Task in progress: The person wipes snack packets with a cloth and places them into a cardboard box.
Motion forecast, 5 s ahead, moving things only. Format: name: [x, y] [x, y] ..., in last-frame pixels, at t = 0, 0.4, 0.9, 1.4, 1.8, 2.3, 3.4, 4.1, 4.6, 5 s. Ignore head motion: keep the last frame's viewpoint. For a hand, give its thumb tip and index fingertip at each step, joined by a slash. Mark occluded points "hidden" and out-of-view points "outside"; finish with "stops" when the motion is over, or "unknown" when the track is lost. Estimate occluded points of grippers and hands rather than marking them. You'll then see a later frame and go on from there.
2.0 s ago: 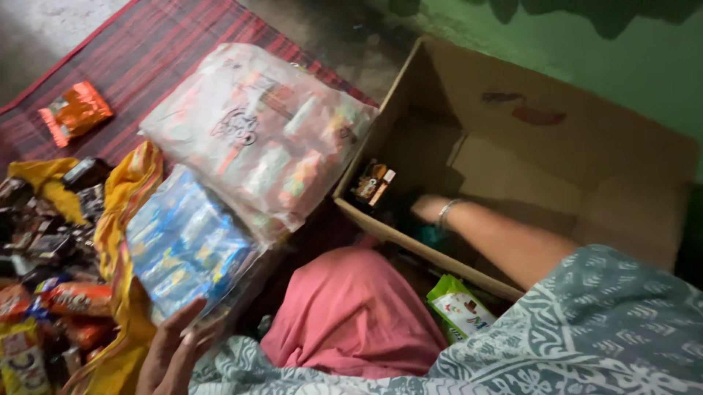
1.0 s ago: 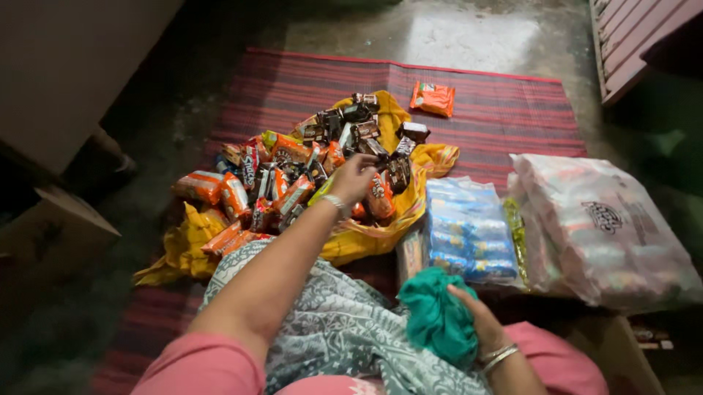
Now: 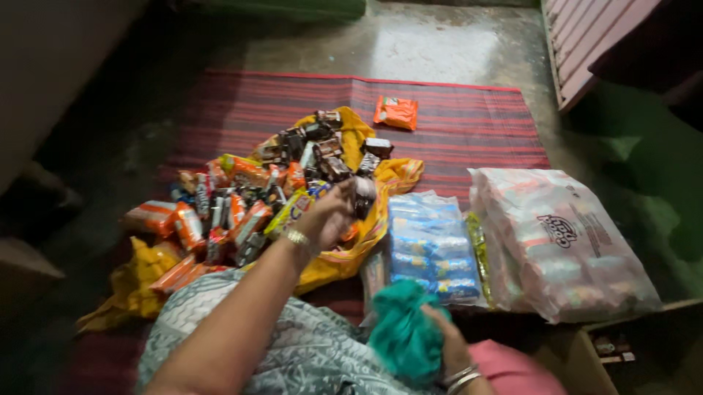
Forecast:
teal cloth: [405, 332] [398, 269] [366, 273] [400, 293] [350, 339] [411, 277] outside outside outside outside
small brown snack packets: [361, 197] [369, 262] [347, 257] [341, 282] [342, 268] [346, 270] [605, 316] outside [560, 383] [544, 379]
left hand: [354, 207]/[356, 179] [365, 236]/[387, 219] [348, 235]/[367, 211] [325, 250]/[365, 225] [343, 252]/[350, 222] [339, 243]/[365, 241] [555, 283]/[576, 252] [680, 378]/outside [628, 367]/[666, 366] [606, 367]/[633, 365]
right hand: [427, 308]/[402, 304] [410, 273]/[416, 234] [369, 278]/[378, 238] [431, 269]/[408, 258] [353, 302]/[345, 295] [401, 278]/[406, 258] [586, 361]/[636, 307] outside/[627, 387] [568, 383]/[576, 374] [557, 383]/[556, 373]

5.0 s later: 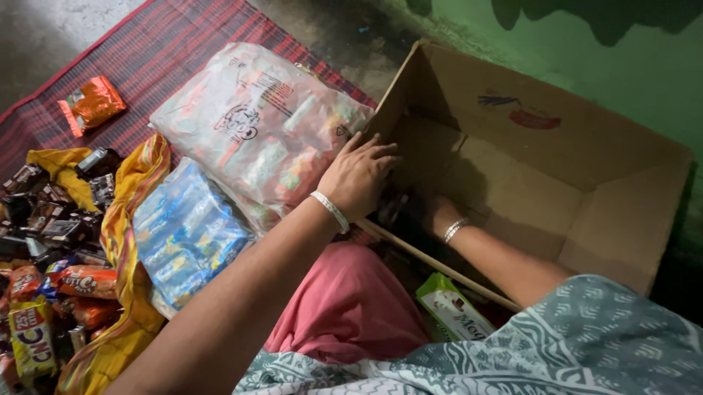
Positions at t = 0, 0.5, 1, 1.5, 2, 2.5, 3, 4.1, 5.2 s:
teal cloth: [429, 228] [428, 227] [332, 246] [164, 280] [179, 269] [182, 271] outside outside outside
small brown snack packets: [54, 237] [54, 237] [54, 237] [59, 224] [69, 222] outside hidden [0, 375] outside
left hand: [384, 180]/[400, 159] [359, 181]/[372, 160] [175, 255]/[169, 229] [84, 232]/[51, 220] [88, 228]/[46, 221] outside outside outside outside/[0, 374]
right hand: [405, 200]/[406, 190] [421, 207]/[429, 183] unknown

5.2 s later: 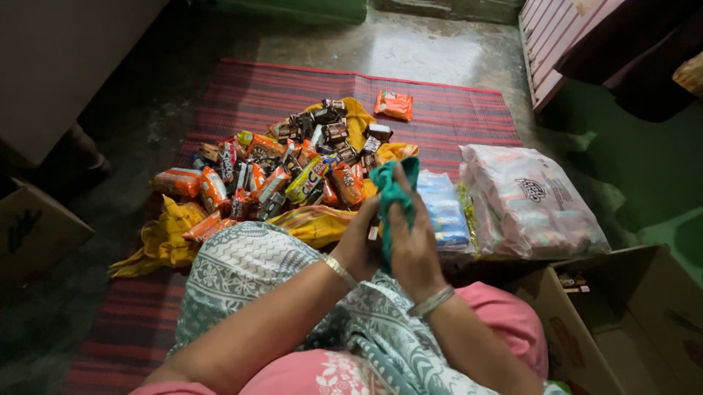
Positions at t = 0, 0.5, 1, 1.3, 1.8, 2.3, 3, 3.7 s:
teal cloth: [393, 197] [376, 219] [391, 270] [510, 279] outside [589, 394] outside outside
small brown snack packets: [375, 230] [360, 217] [362, 212] [481, 230] [696, 326] [613, 351] [540, 357] [558, 353]
left hand: [379, 192]/[408, 196] [355, 193]/[368, 191] [351, 183]/[364, 191] [469, 202]/[481, 214] [680, 321]/outside [609, 361]/[648, 334] [625, 265]/[640, 249] [620, 254]/[634, 244]
right hand: [394, 205]/[400, 171] [385, 216]/[374, 210] [397, 252]/[393, 253] [514, 250]/[532, 231] outside [595, 361]/[603, 352] [556, 372]/[571, 378] [566, 360]/[571, 370]

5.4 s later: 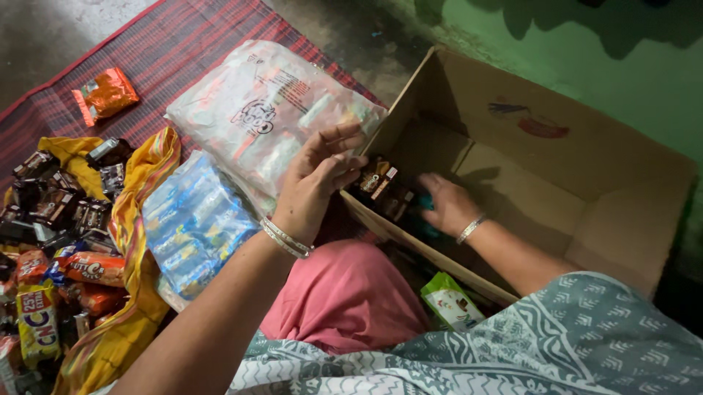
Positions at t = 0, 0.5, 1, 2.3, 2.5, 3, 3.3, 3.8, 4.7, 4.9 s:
teal cloth: [424, 214] [460, 191] [284, 212] [194, 210] [195, 213] outside outside outside outside outside
small brown snack packets: hidden hidden [56, 224] [29, 198] [4, 285] [5, 363] outside outside outside outside
left hand: [342, 157]/[352, 128] [282, 178]/[289, 147] [136, 223]/[133, 205] [36, 207]/[37, 198] outside/[20, 242] outside/[26, 317] outside/[30, 344] outside/[30, 351] outside outside
right hand: [427, 214]/[423, 178] [443, 183]/[438, 145] [246, 164]/[247, 134] [210, 227]/[188, 207] [208, 228]/[191, 209] outside outside outside outside/[52, 375] outside/[62, 384]

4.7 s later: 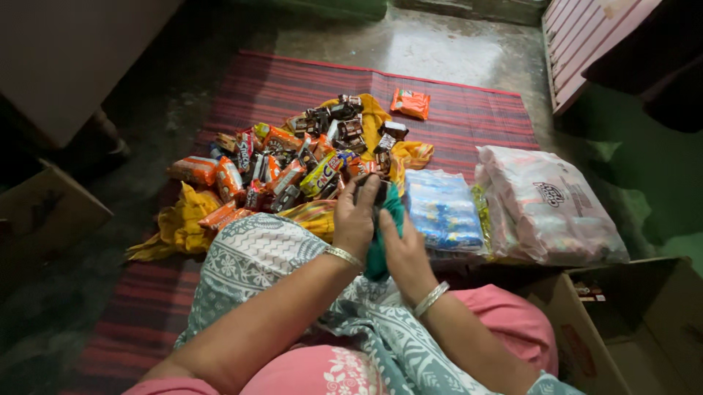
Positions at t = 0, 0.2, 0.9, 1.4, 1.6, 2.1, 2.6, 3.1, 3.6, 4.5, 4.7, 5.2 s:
teal cloth: [384, 230] [382, 248] [380, 196] [389, 203] [390, 240] [571, 323] [626, 392] [558, 361] [568, 370] [443, 203] stops
small brown snack packets: [373, 195] [377, 197] [374, 201] [372, 203] [381, 199] [595, 266] [636, 348] [564, 326] hidden hidden hidden hidden
left hand: [371, 180]/[377, 176] [362, 174]/[368, 163] [373, 192]/[400, 184] [363, 184]/[379, 173] [360, 178]/[380, 171] [570, 219]/[603, 225] [595, 268]/[604, 268] [582, 303]/[585, 297] [567, 292]/[589, 285] [375, 162]/[377, 156] [385, 167]/[388, 162] [379, 169]/[384, 154]
right hand: [387, 215]/[380, 209] [381, 228]/[383, 217] [380, 214]/[387, 180] [394, 201]/[396, 183] [390, 229]/[392, 218] [592, 286]/[588, 262] [637, 353]/[642, 351] [560, 333]/[568, 342] [570, 333]/[568, 346] [436, 215]/[445, 197] [425, 227]/[435, 195] [429, 219]/[436, 194]

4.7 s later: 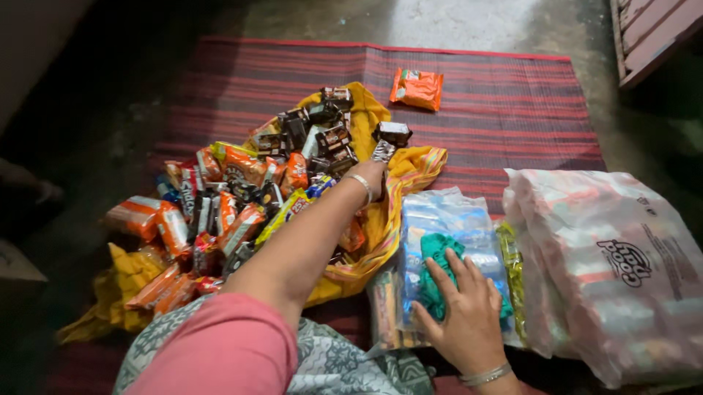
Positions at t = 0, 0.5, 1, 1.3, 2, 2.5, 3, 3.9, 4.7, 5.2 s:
teal cloth: [439, 269] [441, 264] [444, 278] [435, 274] outside [314, 370] [390, 319] [369, 360] outside outside
small brown snack packets: [379, 184] [374, 181] [363, 165] [336, 210] [325, 347] [327, 351] [331, 357] [299, 308] [344, 352] outside
left hand: [378, 183]/[383, 174] [371, 185]/[377, 164] [355, 166]/[356, 151] [330, 211]/[334, 197] [323, 328]/[357, 299] [299, 287]/[340, 275] [294, 319]/[343, 307] [256, 272]/[297, 269] [338, 332]/[361, 295] outside/[693, 380]
right hand: [418, 304]/[432, 259] [424, 290]/[435, 256] [425, 304]/[440, 268] [430, 308]/[436, 264] outside/[310, 384] outside/[294, 354] [415, 289]/[376, 277] [364, 369]/[362, 334] [359, 392]/[369, 344] outside

